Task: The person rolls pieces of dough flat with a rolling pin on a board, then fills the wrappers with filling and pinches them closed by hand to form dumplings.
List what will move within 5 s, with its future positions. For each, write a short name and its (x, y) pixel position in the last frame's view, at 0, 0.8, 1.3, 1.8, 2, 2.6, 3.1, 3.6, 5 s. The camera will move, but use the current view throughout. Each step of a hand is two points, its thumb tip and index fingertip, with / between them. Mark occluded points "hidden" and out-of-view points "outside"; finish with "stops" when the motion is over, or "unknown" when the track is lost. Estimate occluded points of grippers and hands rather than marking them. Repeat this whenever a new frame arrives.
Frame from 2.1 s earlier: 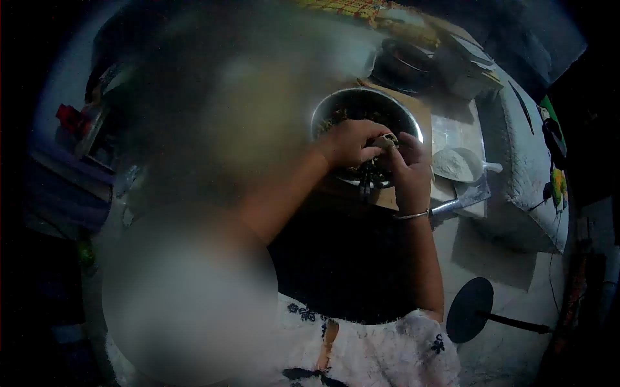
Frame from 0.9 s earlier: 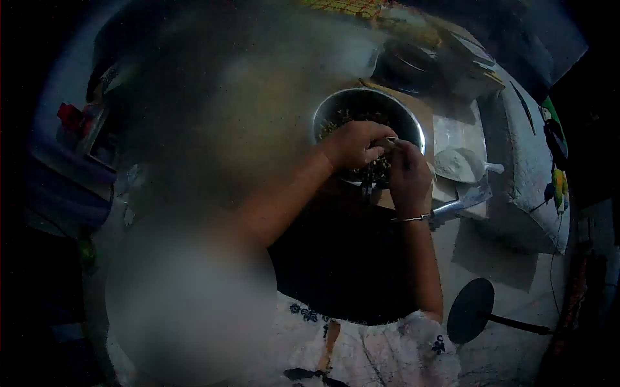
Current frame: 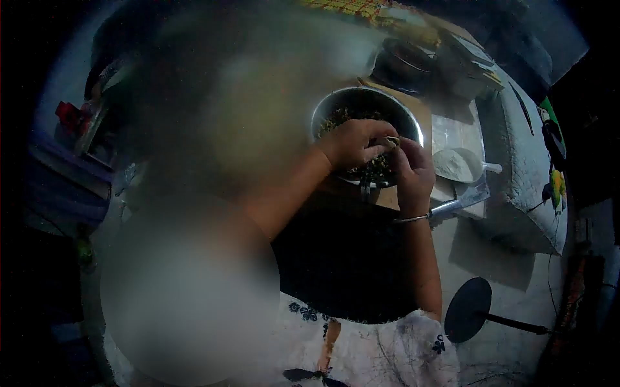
filled dumpling: (388, 142) (389, 144) (390, 145) (389, 148) (388, 148) (391, 148) (393, 147) (388, 149) (385, 157)
right hand: (399, 149)/(400, 140) (404, 148)/(402, 145) (400, 152)/(398, 149) (399, 152)/(400, 150) (399, 153)/(399, 153) (406, 148)/(402, 147) (405, 149)/(402, 146) (400, 150)/(399, 146) (392, 154)/(394, 152)

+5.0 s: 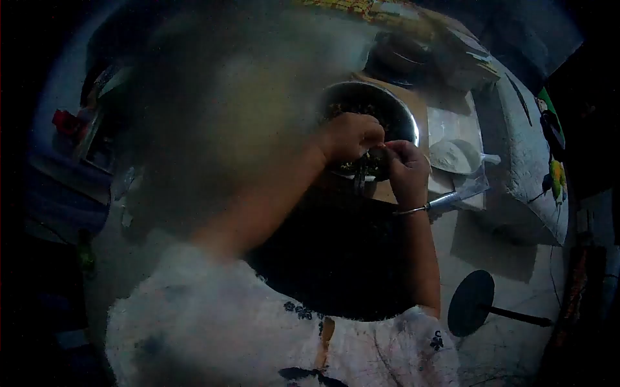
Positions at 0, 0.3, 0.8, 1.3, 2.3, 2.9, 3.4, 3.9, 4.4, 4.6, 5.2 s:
filled dumpling: (377, 151) (376, 150) (374, 144) (375, 145) (349, 115) hidden hidden hidden hidden hidden hidden
round dumpling wrapper: hidden hidden hidden hidden hidden hidden (418, 163) (418, 162) (427, 152) (415, 133) (328, 122)
left hand: (374, 149)/(377, 142) (372, 144)/(376, 139) (377, 141)/(377, 136) (373, 141)/(374, 136) (343, 112)/(344, 110) (283, 124)/(281, 120) (281, 129)/(283, 119) (285, 122)/(286, 115) (292, 109)/(291, 104) (329, 97)/(331, 91) (321, 111)/(320, 116)
right hand: (384, 148)/(386, 147) (385, 146)/(383, 145) (385, 144)/(384, 141) (385, 145)/(387, 142) (389, 147)/(390, 139) (403, 151)/(400, 147) (430, 155)/(428, 152) (423, 161)/(429, 159) (433, 153)/(437, 152) (422, 132)/(427, 124) (369, 181)/(362, 161)

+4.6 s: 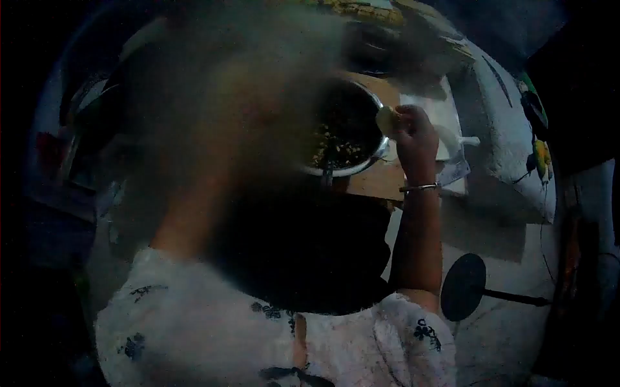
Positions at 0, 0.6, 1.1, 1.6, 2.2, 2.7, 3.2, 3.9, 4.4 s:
round dumpling wrapper: (387, 121) (295, 116) (288, 109) (294, 113) (284, 108) (276, 102) (299, 108) (298, 101) (296, 102)
pair of dark chopsticks: (327, 172) (326, 173) (367, 131) (354, 118) (358, 119) (369, 116) (363, 117) (289, 133) (309, 161)
left hand: (292, 90)/(294, 84) (287, 106)/(286, 111) (273, 101)/(276, 100) (281, 107)/(287, 103) (271, 104)/(280, 96) (265, 94)/(270, 90) (288, 106)/(297, 93) (294, 104)/(301, 86) (289, 104)/(301, 82)
right hand: (395, 119)/(400, 110) (340, 177)/(330, 156) (358, 122)/(359, 121) (345, 104)/(341, 109) (359, 105)/(348, 115) (350, 125)/(358, 110) (353, 105)/(351, 107) (295, 154)/(291, 144) (307, 153)/(307, 146)

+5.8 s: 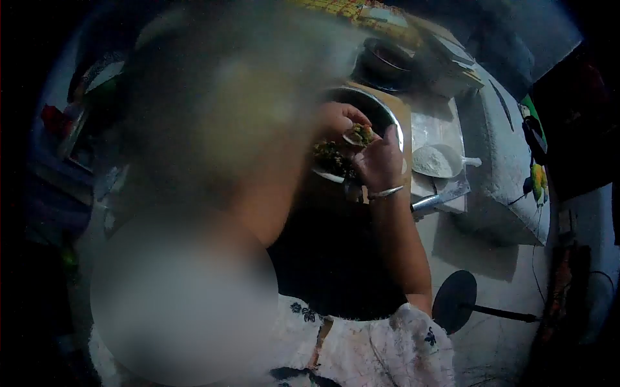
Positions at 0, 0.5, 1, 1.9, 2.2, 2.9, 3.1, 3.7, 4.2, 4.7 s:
round dumpling wrapper: (359, 134) (362, 145) (366, 144) (361, 147) (369, 153) (374, 151) (375, 152) (372, 154) stops
left hand: (347, 131)/(367, 127) (364, 142)/(365, 133) (358, 152)/(366, 135) (356, 160)/(372, 138) (356, 159)/(375, 144) (363, 152)/(373, 148) (367, 156)/(373, 150) (371, 149)/(378, 138) (367, 151)/(372, 146) (365, 151)/(367, 144)
right hand: (394, 123)/(354, 116) (398, 135)/(357, 126) (396, 134)/(360, 127) (377, 143)/(367, 129) (379, 148)/(365, 134) (382, 144)/(369, 135) (379, 144)/(367, 136) (377, 149)/(367, 140) (378, 154)/(381, 132) (376, 154)/(380, 133)

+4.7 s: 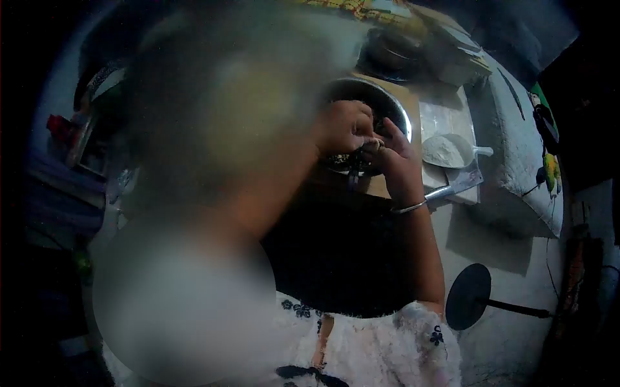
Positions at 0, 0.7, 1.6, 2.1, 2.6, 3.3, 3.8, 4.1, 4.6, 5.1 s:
round dumpling wrapper: (372, 146) (375, 134) (375, 138) (376, 137) (377, 137) (380, 138) stops
left hand: (368, 141)/(370, 134) (369, 139)/(373, 125) (374, 145)/(383, 131) (376, 143)/(383, 130) (377, 144)/(385, 129) stops
right hand: (379, 145)/(383, 122) (386, 150)/(389, 129) (388, 146)/(388, 139) (387, 147)/(389, 141) (386, 146)/(385, 136) (385, 149)/(389, 145) (388, 149)/(390, 146) (396, 147)/(394, 146) (385, 150)/(389, 143) (387, 148)/(393, 137)

